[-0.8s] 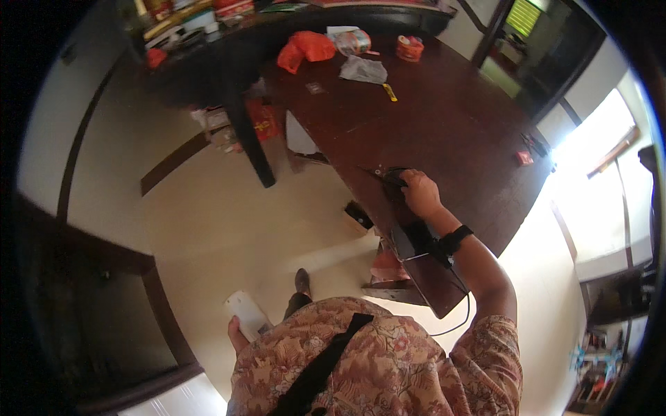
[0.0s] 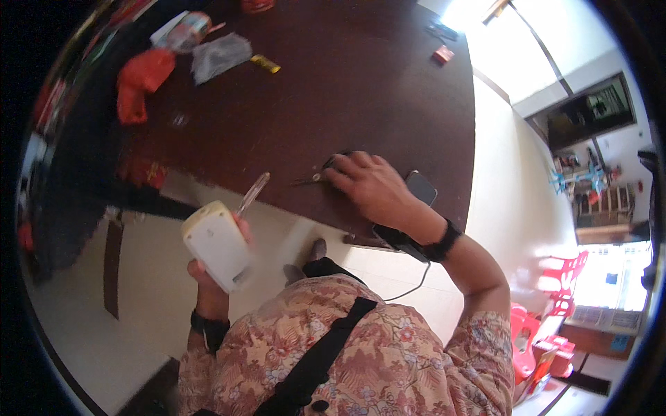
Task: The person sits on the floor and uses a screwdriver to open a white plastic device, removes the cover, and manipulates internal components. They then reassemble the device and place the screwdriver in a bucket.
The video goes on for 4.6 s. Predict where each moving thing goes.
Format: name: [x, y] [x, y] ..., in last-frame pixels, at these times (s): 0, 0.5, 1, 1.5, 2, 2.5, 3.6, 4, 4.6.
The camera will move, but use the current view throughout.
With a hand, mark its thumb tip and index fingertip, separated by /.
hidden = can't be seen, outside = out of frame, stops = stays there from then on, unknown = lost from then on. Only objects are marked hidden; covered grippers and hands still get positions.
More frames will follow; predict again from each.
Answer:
white plastic device: [219, 245] [214, 227] [226, 171] [257, 156] [288, 162] [295, 153] [396, 211] [444, 202] [451, 164]
clear-handled screwdriver: [252, 194] [242, 176] [275, 134] [318, 137] [403, 192] [400, 293] [389, 314] [451, 253] [478, 202]
black scissors: [327, 174] [338, 187] [331, 183] [339, 156] [339, 156] [339, 156] hidden hidden hidden
left hand: [195, 263]/[233, 217] [185, 242]/[221, 195] [195, 178]/[248, 147] [227, 143]/[292, 147] [270, 127]/[322, 153] [281, 110]/[334, 149] [412, 164]/[430, 218] [447, 149]/[465, 208] [438, 166]/[430, 185]
right hand: [349, 190]/[332, 171] [332, 157]/[339, 154] [353, 172]/[350, 167] [358, 180]/[365, 155] [408, 212]/[419, 211] [388, 291]/[384, 305] [370, 287]/[369, 291] [423, 235]/[420, 231] [468, 194]/[450, 196]

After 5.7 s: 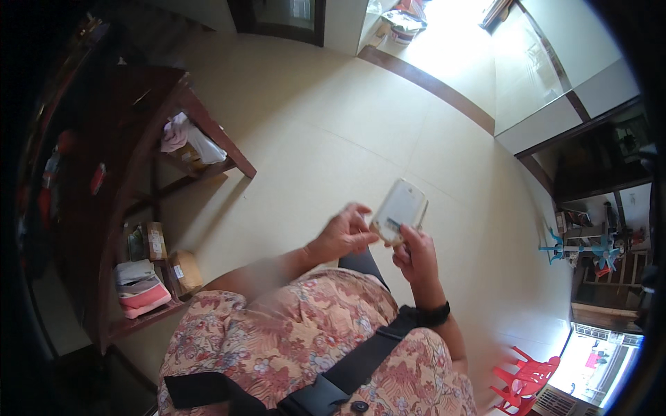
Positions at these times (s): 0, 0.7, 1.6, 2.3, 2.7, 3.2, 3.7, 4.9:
white plastic device: [399, 211] [204, 220] [387, 2] outside outside outside outside outside
clear-handled screwdriver: [421, 219] [246, 215] [407, 7] outside outside outside outside outside
left hand: [376, 236]/[370, 214] [187, 250]/[183, 239] outside/[380, 12] outside outside outside outside outside
right hand: [402, 224]/[397, 232] [230, 225]/[222, 244] [398, 1]/[397, 10] outside outside outside outside outside

